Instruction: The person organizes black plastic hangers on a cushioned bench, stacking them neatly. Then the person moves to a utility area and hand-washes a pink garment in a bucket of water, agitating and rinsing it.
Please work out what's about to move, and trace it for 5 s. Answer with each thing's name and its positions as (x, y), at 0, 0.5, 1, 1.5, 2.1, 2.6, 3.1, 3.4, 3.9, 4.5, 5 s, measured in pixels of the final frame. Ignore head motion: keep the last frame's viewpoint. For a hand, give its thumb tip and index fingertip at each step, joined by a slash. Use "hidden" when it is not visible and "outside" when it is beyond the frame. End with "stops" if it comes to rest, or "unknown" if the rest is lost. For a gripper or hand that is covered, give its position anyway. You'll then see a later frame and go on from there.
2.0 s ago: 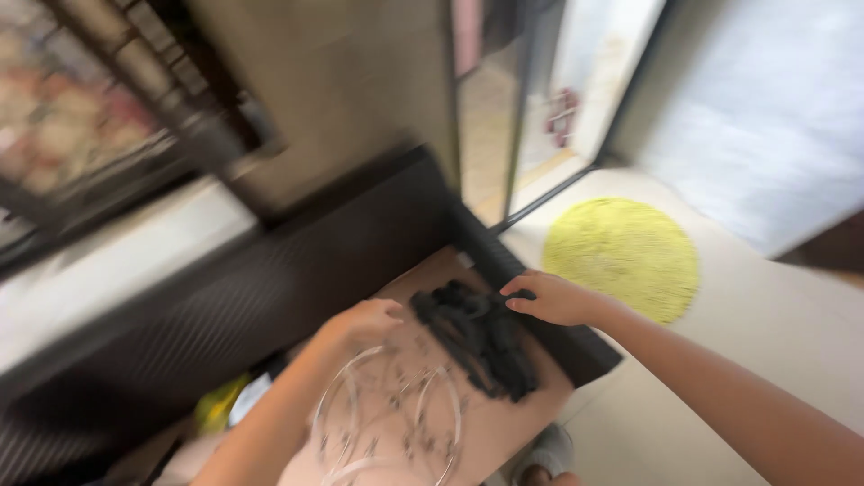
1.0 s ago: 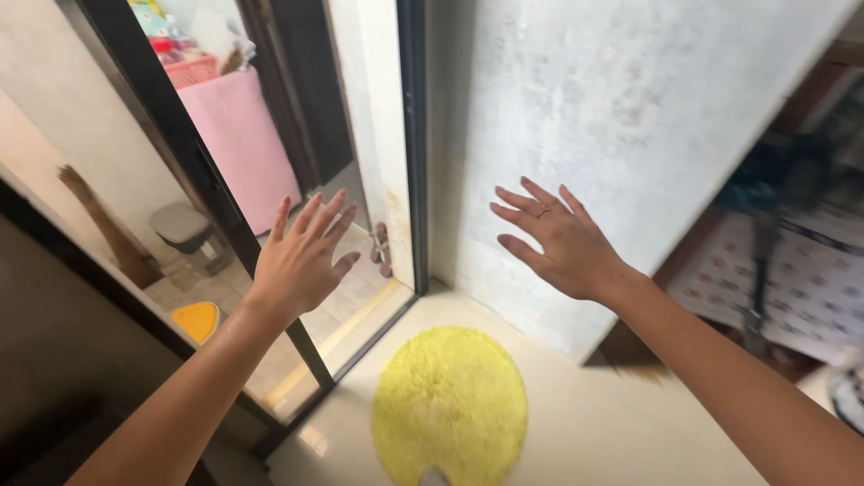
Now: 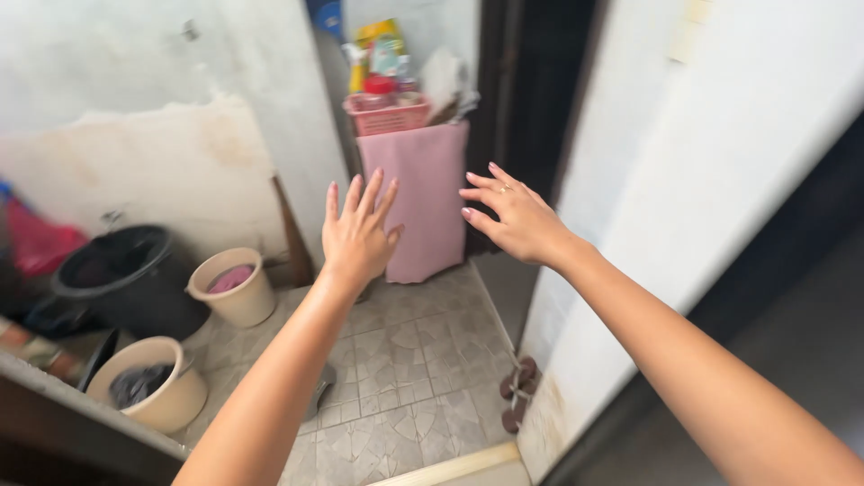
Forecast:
left hand: (401, 229)/(394, 180) (279, 170)/(261, 136) (174, 139)/(152, 116) (154, 139)/(133, 123) (129, 143)/(110, 128) (120, 162)/(108, 150) (153, 205)/(143, 195) (162, 219)/(151, 210) (157, 223)/(145, 214) (179, 244)/(168, 235) (178, 258)/(166, 249)
right hand: (467, 216)/(464, 197) (377, 141)/(371, 136) (296, 104)/(293, 104) (229, 105)/(226, 109) (199, 116)/(197, 119) (182, 135)/(182, 138) (197, 183)/(198, 185) (203, 194)/(201, 192) (208, 195)/(209, 193) (220, 225)/(219, 222) (213, 238)/(211, 234)

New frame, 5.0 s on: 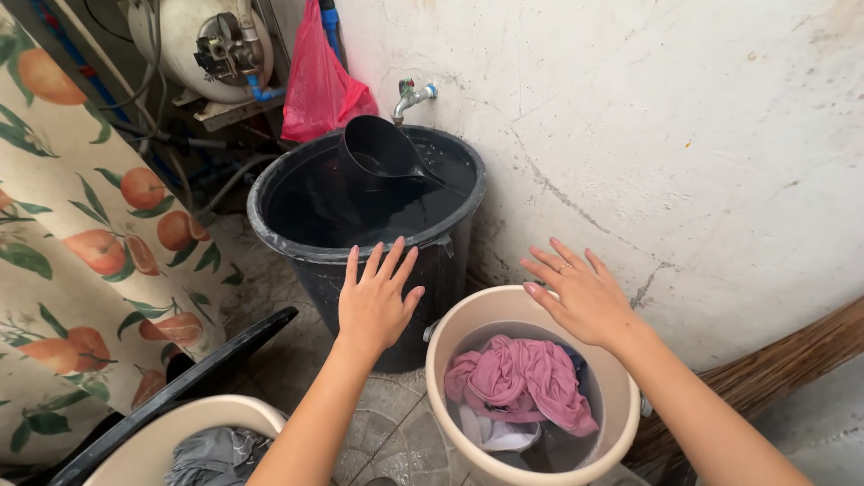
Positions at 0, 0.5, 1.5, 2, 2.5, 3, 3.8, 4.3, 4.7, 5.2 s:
black plastic water dipper: (382, 150) (382, 150) (382, 171) (332, 202) (328, 194) (327, 195) (321, 193) stops
left hand: (421, 289)/(412, 247) (398, 271)/(384, 231) (368, 200)/(369, 202) (365, 231)/(365, 227) (364, 231)/(353, 220) (360, 230)/(352, 227) stops
right hand: (529, 289)/(526, 263) (539, 274)/(537, 237) (540, 286)/(531, 248) (537, 285)/(531, 248) (563, 281)/(559, 245) (566, 279)/(562, 243) (558, 283)/(549, 248) (555, 283)/(549, 251) stops

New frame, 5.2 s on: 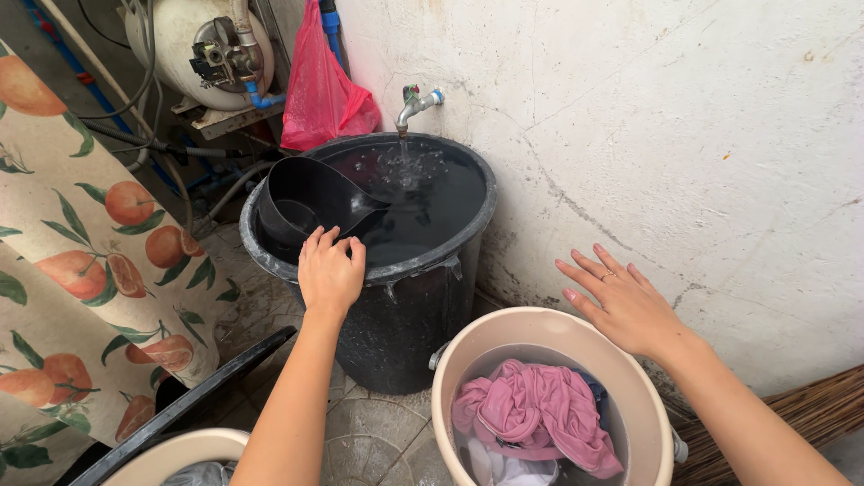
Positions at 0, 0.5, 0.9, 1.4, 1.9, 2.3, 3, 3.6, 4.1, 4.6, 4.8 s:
black plastic water dipper: (311, 201) (310, 198) (310, 199) (308, 201) (315, 213) (314, 236) stops
metal faucet handle: (412, 93) (412, 93) (412, 93) (412, 93) (412, 93) (412, 93) (435, 139) (424, 157) stops
pink garment: (535, 412) (535, 412) (535, 412) (535, 412) (535, 412) (535, 412) (535, 412) (535, 412) (530, 408) (503, 392) (510, 404)
left hand: (355, 241)/(349, 243) (355, 239)/(349, 245) (354, 240)/(349, 247) (356, 240)/(350, 243) (380, 239)/(363, 221) (410, 185)/(412, 141) (414, 175)/(436, 135) (405, 196)/(413, 162) (499, 383)/(499, 367) (515, 435)/(499, 398) (520, 375)/(518, 379)
right hand: (567, 295)/(557, 262) (566, 297)/(559, 265) (565, 298)/(555, 266) (563, 296)/(555, 267) (558, 281)/(547, 253) (512, 251)/(506, 227) (521, 262)/(516, 238) (545, 283)/(536, 259) (555, 390)/(548, 367) (528, 418)/(536, 389) (539, 349)/(533, 359)

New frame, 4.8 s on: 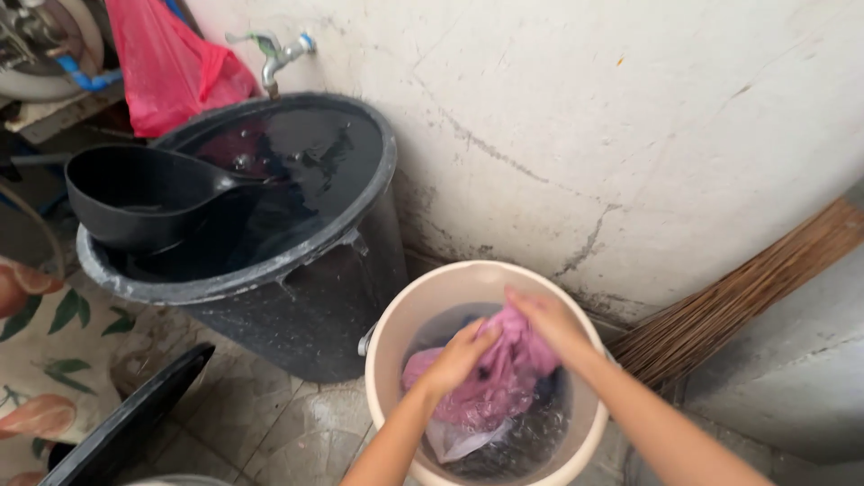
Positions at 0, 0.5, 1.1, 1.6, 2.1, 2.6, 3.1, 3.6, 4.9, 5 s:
pink garment: (489, 371) (486, 392) (495, 387) (482, 376) (477, 351) (482, 363) (503, 351) (492, 377) (492, 351) (490, 349)
left hand: (494, 336)/(493, 341) (481, 398)/(486, 392) (450, 387)/(439, 367) (446, 354)/(440, 345) (468, 403)/(455, 344) (427, 352)/(425, 345) (436, 309)/(433, 306) (484, 422)/(463, 413) (486, 341)/(483, 347) (486, 388)/(485, 384)
right hand: (511, 301)/(507, 315) (519, 437)/(491, 377) (519, 312)/(514, 324) (508, 429)/(481, 352) (488, 385)/(476, 342) (555, 381)/(533, 359) (585, 294)/(564, 268) (521, 380)/(528, 341) (489, 327)/(493, 308) (493, 377)/(492, 324)

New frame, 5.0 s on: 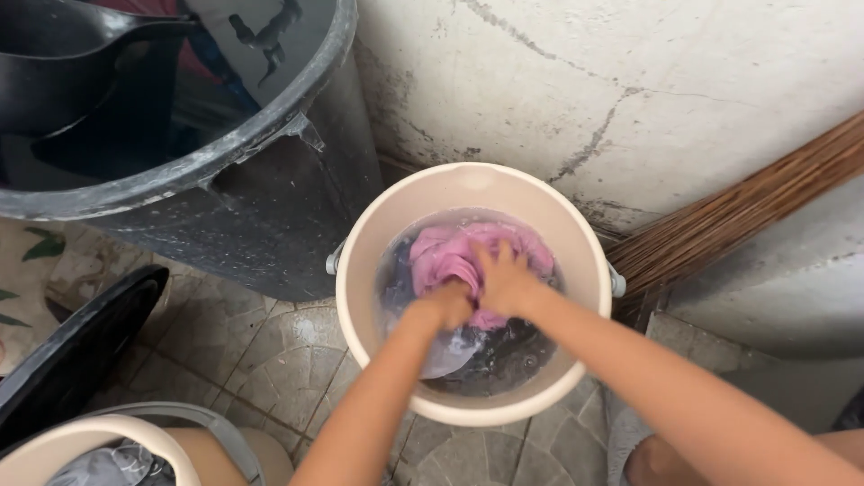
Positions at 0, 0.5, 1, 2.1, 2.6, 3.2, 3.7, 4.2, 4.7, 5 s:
pink garment: (473, 269) (484, 270) (481, 258) (475, 283) (466, 263) (441, 292) (454, 240) (451, 274) (450, 302) (449, 291)
left hand: (469, 310)/(468, 305) (453, 214)/(458, 233) (469, 187)/(489, 216) (459, 256)/(466, 256) (447, 229)/(457, 241) (421, 305)/(412, 283) (423, 207)/(421, 223) (430, 239)/(403, 241) (422, 275)/(419, 274) (414, 270)/(401, 254)
right hand: (480, 298)/(476, 240) (492, 264)/(505, 253) (473, 204)/(486, 220) (504, 264)/(496, 251) (513, 203)/(516, 212) (483, 303)/(485, 297) (455, 214)/(458, 194) (466, 252)/(482, 229) (470, 324)/(474, 288) (498, 261)/(495, 232)

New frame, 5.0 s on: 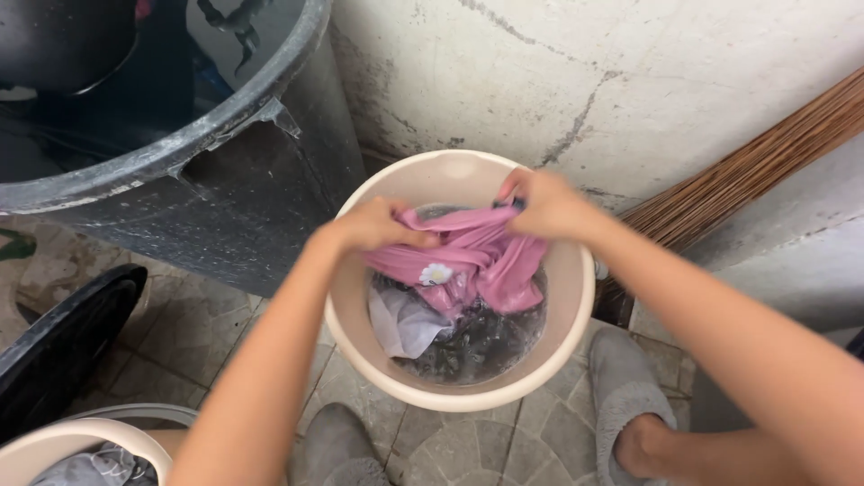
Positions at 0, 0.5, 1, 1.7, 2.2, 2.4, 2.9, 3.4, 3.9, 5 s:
pink garment: (463, 257) (454, 260) (471, 228) outside (501, 191) (480, 207) (459, 197) (481, 198) (555, 58) (446, 228)
left hand: (426, 235)/(412, 220) (436, 267)/(413, 227) (405, 176)/(396, 172) outside (504, 218)/(492, 192) (465, 270)/(464, 194) (440, 198)/(432, 184) (458, 218)/(450, 220) (439, 40)/(438, 26) (425, 258)/(440, 223)
right hand: (513, 224)/(508, 194) (498, 274)/(459, 238) (517, 198)/(522, 169) outside (547, 191)/(530, 146) (505, 247)/(500, 162) (462, 197)/(450, 162) (537, 213)/(491, 163) outside (463, 264)/(450, 194)

